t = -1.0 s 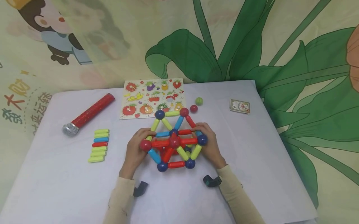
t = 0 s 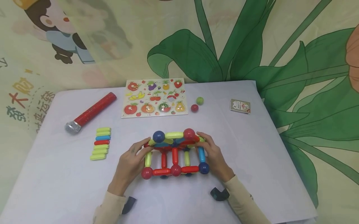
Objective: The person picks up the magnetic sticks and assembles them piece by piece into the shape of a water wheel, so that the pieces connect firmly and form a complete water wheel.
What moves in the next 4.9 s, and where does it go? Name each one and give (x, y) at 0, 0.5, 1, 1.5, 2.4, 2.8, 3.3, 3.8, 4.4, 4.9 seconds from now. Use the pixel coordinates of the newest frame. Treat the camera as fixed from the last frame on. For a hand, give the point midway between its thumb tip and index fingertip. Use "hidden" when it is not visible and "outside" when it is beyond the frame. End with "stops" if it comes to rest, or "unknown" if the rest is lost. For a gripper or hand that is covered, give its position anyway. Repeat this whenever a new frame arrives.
lime green magnetic stick: (98, 157) (100, 158) (109, 152) (169, 167) stops
lime green magnetic stick: (100, 152) (100, 152) (100, 152) (100, 152) (103, 151) (117, 149) (156, 152) stops
left hand: (149, 151) (100, 163) (110, 154) (168, 167) (102, 153) (117, 148) (151, 142) (153, 141) (103, 148) (107, 149)
right hand: (196, 148) (214, 141) (216, 141) (215, 140) (215, 140) (215, 140) (214, 141) (213, 142) (213, 141) (194, 114)

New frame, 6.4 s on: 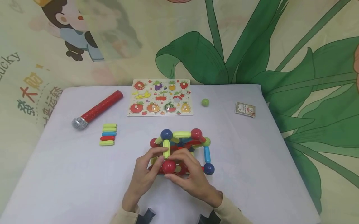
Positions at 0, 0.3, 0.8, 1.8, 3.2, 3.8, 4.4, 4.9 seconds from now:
lime green magnetic stick: (107, 143) (107, 143) (110, 143) (123, 142) (192, 165) stops
red magnetic stick: (108, 138) (108, 138) (108, 138) (108, 138) (108, 139) (108, 139) (181, 145) (200, 141)
left hand: (165, 155) (167, 155) (117, 143) (122, 144) (101, 137) (103, 139) (171, 147) (159, 142)
right hand: (166, 167) (165, 165) (198, 151) (226, 143) (190, 164) (210, 151) (190, 146) (204, 137)

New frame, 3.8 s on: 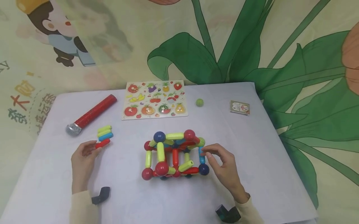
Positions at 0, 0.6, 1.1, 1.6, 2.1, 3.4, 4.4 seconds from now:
red magnetic stick: (103, 144) (173, 147) (192, 142) (193, 150) stops
green magnetic ball: (199, 102) (199, 102) (199, 102) (199, 102) (199, 102) (210, 153) (199, 163)
left hand: (98, 144) (163, 149) (152, 145) (109, 143) (110, 145) (116, 142) (119, 144)
right hand: (204, 151) (182, 148) (196, 138) (195, 141) (198, 137) (212, 150) (200, 157)

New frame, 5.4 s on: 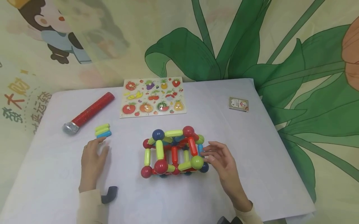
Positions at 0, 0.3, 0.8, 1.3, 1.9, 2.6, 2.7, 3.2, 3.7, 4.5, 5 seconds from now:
blue magnetic stick: (104, 135) (104, 135) (108, 135) (147, 165) (151, 169) stops
lime green magnetic stick: (102, 131) (102, 131) (102, 131) (102, 131) (102, 131) (102, 131) (102, 131) (103, 131) (160, 155) (176, 163) (176, 166)
left hand: (105, 143) (103, 141) (108, 136) (147, 165) (152, 169) (115, 147) (102, 138) (102, 131) (156, 156) (175, 168) (172, 166)
right hand: (208, 150) (221, 143) (222, 140) (222, 142) (222, 142) (221, 142) (222, 142) (222, 143) (222, 142) (200, 159) (195, 162)

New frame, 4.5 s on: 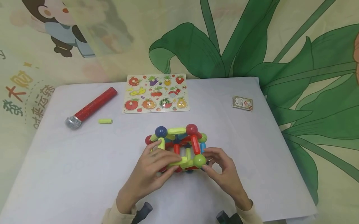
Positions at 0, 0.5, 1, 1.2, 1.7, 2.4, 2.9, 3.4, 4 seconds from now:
lime green magnetic stick: (105, 121) (105, 121) (105, 121) (106, 121) (128, 124) (191, 151) (209, 158) (205, 162) (204, 162)
left hand: (178, 166) (176, 163) (101, 118) (104, 119) (127, 124) (186, 151) (178, 152) (198, 164) (198, 165)
right hand: (204, 158) (199, 160) (220, 145) (222, 146) (221, 141) (196, 148) (210, 155) (203, 160) (201, 160)

